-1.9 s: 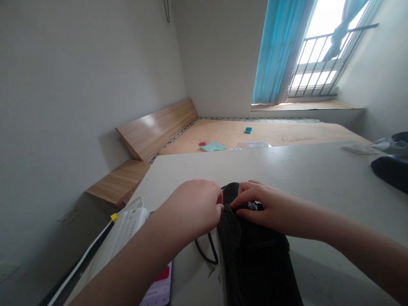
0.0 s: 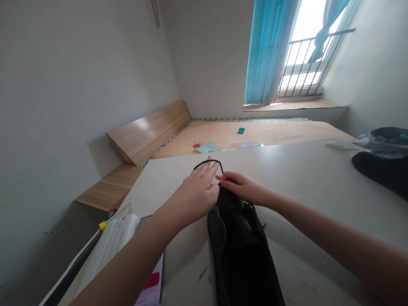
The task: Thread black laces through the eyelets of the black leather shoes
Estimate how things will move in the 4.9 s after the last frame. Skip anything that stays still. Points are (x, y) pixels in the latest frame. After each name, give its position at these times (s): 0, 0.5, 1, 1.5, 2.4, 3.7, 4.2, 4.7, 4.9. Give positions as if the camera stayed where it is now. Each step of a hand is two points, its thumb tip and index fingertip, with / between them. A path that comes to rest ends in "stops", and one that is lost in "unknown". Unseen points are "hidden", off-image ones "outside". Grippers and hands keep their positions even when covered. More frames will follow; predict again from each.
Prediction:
black shoelace: (219, 165) (221, 171) (228, 194) (249, 205) (243, 187) (228, 193) (228, 196) (242, 167) (258, 196)
left hand: (213, 181)/(217, 164) (227, 193)/(225, 186) (232, 202)/(228, 213) (219, 193)/(212, 216) (231, 181)/(232, 199) (230, 173)/(231, 172) (233, 175)/(234, 177) (236, 165)/(244, 166) (236, 175)/(241, 167)
right hand: (220, 181)/(223, 189) (235, 179)/(235, 183) (227, 187)/(231, 195) (236, 169)/(230, 175) (244, 167)/(245, 179) (229, 190)/(235, 197) (225, 183)/(233, 192) (240, 165)/(252, 195) (254, 163)/(261, 179)

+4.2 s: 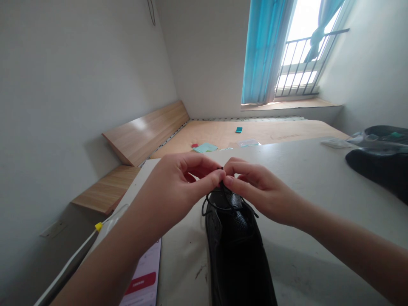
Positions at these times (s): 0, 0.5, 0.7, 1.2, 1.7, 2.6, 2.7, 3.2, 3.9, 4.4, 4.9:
black shoelace: (222, 194) (234, 164) (250, 193) (258, 205) hidden (249, 157) (249, 166) (233, 202) (229, 205) stops
left hand: (226, 173)/(228, 175) (229, 163)/(236, 163) (229, 173)/(234, 165) (255, 263)/(250, 256) (275, 274)/(281, 280) (219, 156)/(222, 181) (207, 147)/(209, 172) (199, 170)/(185, 191) (207, 211)/(206, 229) (211, 211)/(205, 235) (214, 215)/(212, 235)
right hand: (218, 181)/(227, 190) (232, 162)/(244, 193) (246, 160)/(255, 177) (253, 176)/(275, 204) unknown

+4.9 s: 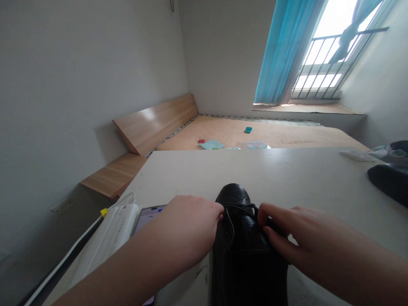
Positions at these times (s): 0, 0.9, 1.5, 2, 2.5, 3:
black shoelace: (238, 209) (231, 219) (260, 189) (320, 210) (294, 215) (281, 218)
left hand: (223, 218)/(218, 238) (219, 223)/(213, 241) (233, 206)/(222, 228) (241, 214)/(238, 226) (260, 194)/(278, 193) (266, 192)/(256, 186)
right hand: (266, 229)/(262, 234) (236, 230)/(235, 234) (282, 150)/(289, 173) unknown

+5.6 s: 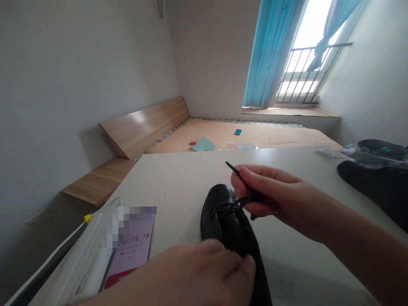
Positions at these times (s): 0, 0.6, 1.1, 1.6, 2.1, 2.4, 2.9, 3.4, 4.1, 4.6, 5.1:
black shoelace: (241, 201) (248, 180) (234, 203) (230, 212) (229, 211) (226, 210) (224, 210) (224, 211) (232, 211) (229, 215) (230, 206)
left hand: (233, 298)/(254, 277) (244, 199)/(241, 228) (199, 140)/(183, 181) (202, 218)/(196, 234) (203, 219)/(196, 232) (206, 219)/(197, 231) (202, 221)/(195, 233) (204, 223)/(195, 234) (205, 224)/(219, 228) (208, 223)/(210, 227) (214, 221)/(217, 227)
right hand: (231, 166)/(239, 194) (244, 156)/(244, 173) (263, 140)/(256, 151) (272, 218)/(276, 236) (264, 223)/(272, 244) (257, 224)/(261, 239) (261, 228)/(251, 231) (246, 227)/(243, 229) (244, 218)/(246, 228) (227, 219)/(227, 223) (232, 194)/(235, 211)

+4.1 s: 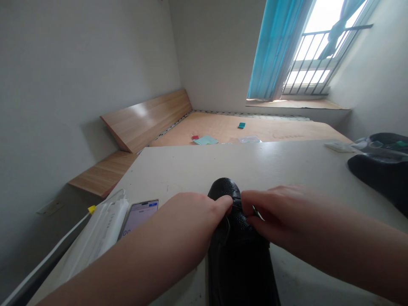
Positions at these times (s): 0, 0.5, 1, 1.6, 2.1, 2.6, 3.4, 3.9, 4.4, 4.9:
black shoelace: (238, 206) (236, 210) (240, 201) (275, 226) (253, 242) (291, 222) (247, 161) (226, 182) (230, 171) (239, 168)
left hand: (210, 218)/(225, 223) (213, 217)/(216, 221) (221, 216)/(223, 222) (241, 229)/(242, 218) unknown
right hand: (252, 213)/(254, 224) (234, 214)/(234, 218) (242, 188)/(246, 207) (274, 165)/(315, 201) (281, 187)/(305, 227) (308, 120)/(349, 164) (255, 123)/(267, 126) (230, 146)/(242, 170) (230, 194)/(240, 208) (231, 158)/(233, 171)

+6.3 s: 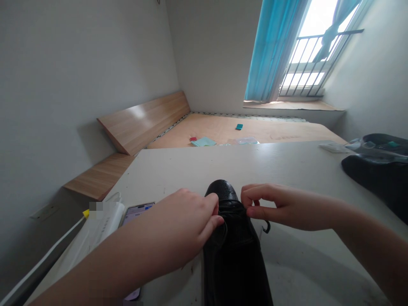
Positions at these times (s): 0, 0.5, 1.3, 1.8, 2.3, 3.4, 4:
black shoelace: (235, 211) (243, 214) (239, 206) (240, 208) (236, 210) (241, 213) (239, 216)
left hand: (220, 215)/(211, 226) (212, 225)/(203, 245) (236, 206)/(235, 204) (237, 206)/(238, 208) (238, 213)/(236, 215) (236, 217)/(240, 213) (228, 219)/(236, 224)
right hand: (243, 213)/(255, 220) (257, 219)/(271, 225) (243, 210)/(238, 212) (242, 213)/(244, 221) (237, 212)/(240, 215) (238, 216)/(237, 219) (243, 209)/(238, 213)

